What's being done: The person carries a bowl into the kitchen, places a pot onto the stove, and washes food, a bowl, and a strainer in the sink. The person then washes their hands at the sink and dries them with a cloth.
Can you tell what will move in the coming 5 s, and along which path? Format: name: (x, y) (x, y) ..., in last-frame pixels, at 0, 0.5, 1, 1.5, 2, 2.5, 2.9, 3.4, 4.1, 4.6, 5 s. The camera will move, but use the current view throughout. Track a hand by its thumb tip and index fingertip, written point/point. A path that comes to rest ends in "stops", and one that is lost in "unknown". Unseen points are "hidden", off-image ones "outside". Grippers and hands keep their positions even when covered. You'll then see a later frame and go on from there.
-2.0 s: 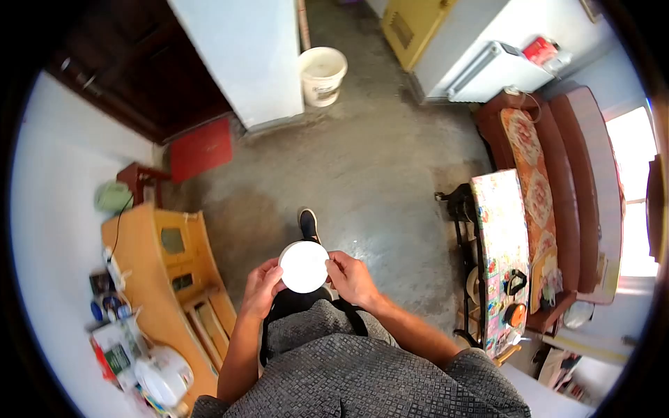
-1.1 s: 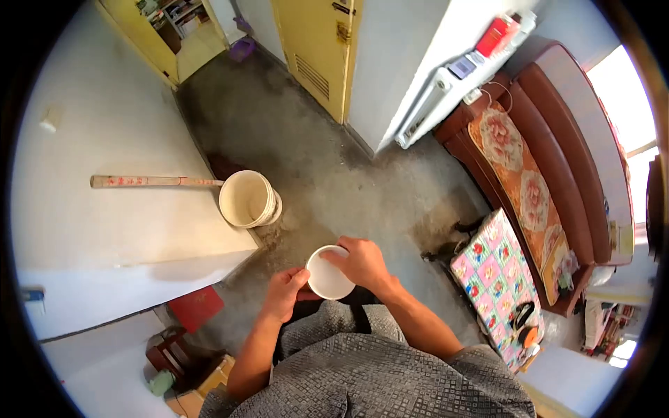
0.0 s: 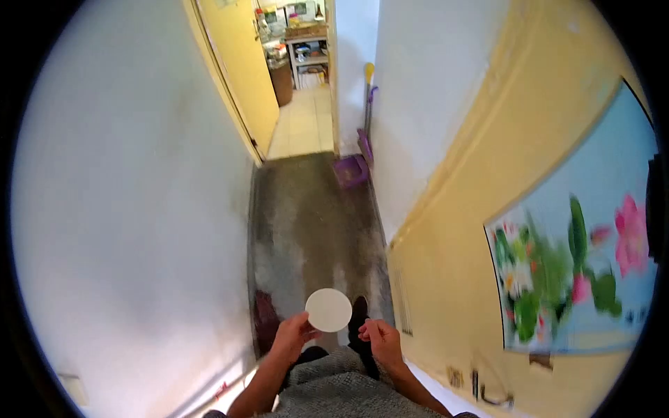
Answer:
small white bowl: (328, 310) (294, 170) (289, 86) (285, 53) (315, 42) (348, 41) (363, 46) (367, 46) (373, 44) hidden hidden
left hand: (306, 315)/(317, 317) (277, 175)/(284, 179) (277, 83)/(281, 87) (277, 54)/(278, 56) (309, 40)/(312, 43) (343, 39)/(343, 41) (360, 45)/(360, 47) (365, 46)/(366, 48) (369, 41)/(370, 42) (366, 45)/(366, 46) (366, 49)/(365, 50)
right hand: (370, 324)/(366, 330) (311, 168)/(311, 175) (299, 86)/(300, 91) (293, 50)/(294, 54) (319, 40)/(319, 43) (357, 42)/(357, 45) (373, 55)/(373, 57) (380, 67)/(383, 68) (391, 69)/(393, 70) stops

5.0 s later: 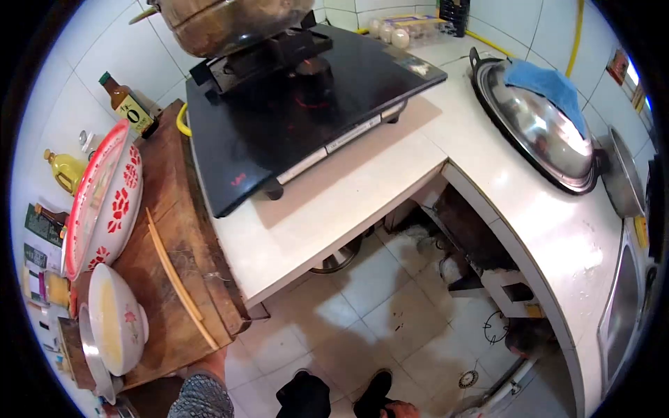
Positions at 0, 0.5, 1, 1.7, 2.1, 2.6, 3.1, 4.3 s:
steel steamer pot with glass lid: (232, 23) (232, 23) (232, 23) (237, 13) (163, 105) outside (475, 375) (486, 330)
left hand: (223, 273)/(223, 267) (278, 380)/(273, 371) unknown
right hand: (388, 413)/(392, 406) outside unknown

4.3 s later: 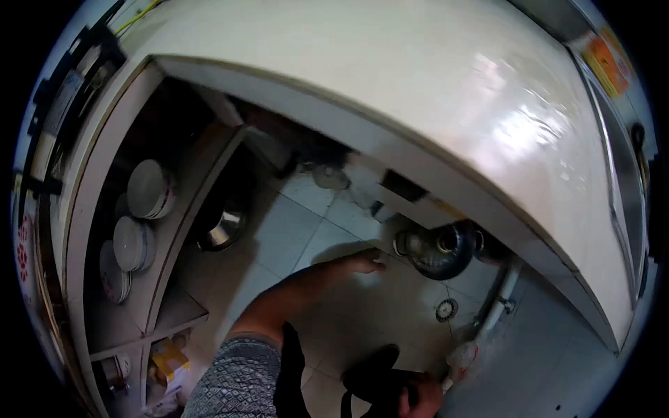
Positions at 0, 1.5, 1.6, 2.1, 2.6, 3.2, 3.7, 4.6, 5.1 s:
lidded wok with long black handle: (222, 224) (228, 223) (225, 230) (261, 288) (161, 262) hidden hidden hidden hidden
left hand: (375, 261)/(376, 257) (210, 271)/(207, 271) (221, 282)/(218, 283) (247, 360)/(241, 358) unknown
right hand: (409, 390)/(416, 381) (361, 341)/(364, 329) (360, 347)/(365, 336) (383, 404)/(387, 395) unknown

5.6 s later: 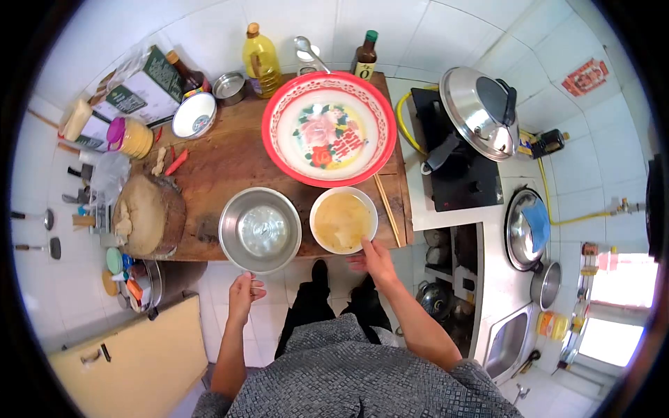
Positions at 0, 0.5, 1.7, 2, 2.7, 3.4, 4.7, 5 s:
large white bowl with flower print: (344, 220) (353, 234) (387, 300) (420, 323) (472, 356) (512, 353) (518, 347) (514, 347)
beige dishcloth: hidden hidden hidden hidden (491, 357) (507, 349) (515, 348) (508, 339)
left hand: (247, 275)/(254, 280) (273, 285)/(278, 292) (146, 202)/(138, 190) unknown
right hand: (368, 240)/(359, 241) (369, 256)/(361, 252) (398, 322)/(391, 316) unknown

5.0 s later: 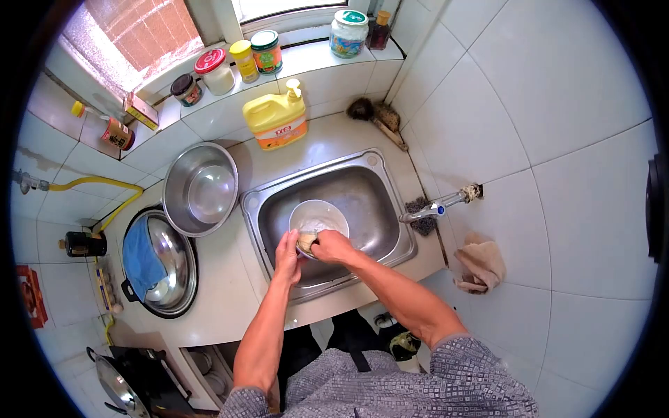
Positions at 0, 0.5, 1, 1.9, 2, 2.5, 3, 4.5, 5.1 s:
beige dishcloth: (306, 242) (317, 232) (305, 236) (316, 218) (324, 225) (328, 227) (328, 221) (320, 228) (308, 248)
left hand: (294, 231)/(301, 230) (286, 232)/(295, 230) (289, 226)/(295, 224) (297, 229)/(305, 226) (295, 229)/(301, 226) (301, 231)/(300, 225) (311, 238)/(295, 221) (298, 221)/(305, 224) (304, 222)/(306, 222)
right hand: (316, 245)/(319, 244) (325, 221)/(330, 220) (308, 237)/(315, 236) (328, 211)/(323, 205) (337, 217)/(336, 212) (339, 234)/(348, 229) (332, 237)/(330, 241) (331, 227)/(333, 225) (319, 247)/(315, 242)

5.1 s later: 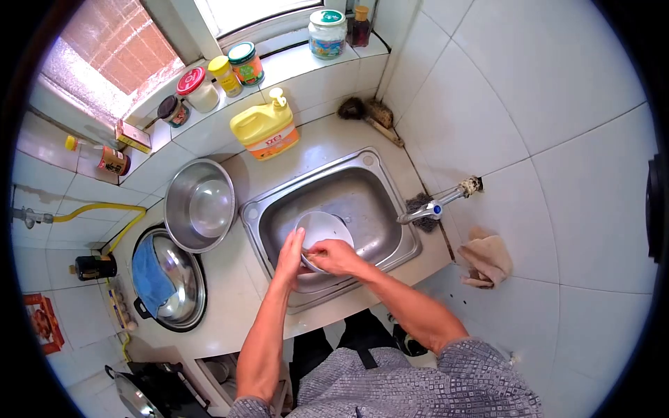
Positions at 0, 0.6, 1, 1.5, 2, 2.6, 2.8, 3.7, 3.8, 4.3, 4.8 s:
large white bowl with flower print: (324, 239) (328, 238) (329, 238) (322, 235) (322, 247) (304, 222) (309, 228) (310, 243) (310, 244) (328, 262) (328, 276)
beige dishcloth: (309, 255) (317, 234) (322, 218) (330, 198) (316, 207) (314, 236) (296, 246) (358, 240) (359, 249) (371, 274) (374, 284)
left hand: (301, 230)/(305, 230) (320, 227)/(309, 221) (299, 228)/(317, 229) (308, 253)/(312, 239) (307, 255)/(310, 240) (290, 228)/(293, 217) (294, 237)/(302, 232) (323, 282)/(330, 271) (322, 283)/(330, 273) (307, 276)/(295, 264) (284, 251)/(287, 254)
right hand: (319, 254)/(315, 249) (310, 259)/(309, 237) (341, 229)/(334, 230) (332, 207)/(330, 205) (321, 208)/(312, 210) (323, 250)/(321, 230) (309, 240)/(300, 228) (351, 217)/(347, 231) (353, 224)/(345, 239) (354, 250)/(344, 253) (353, 263)/(344, 263)

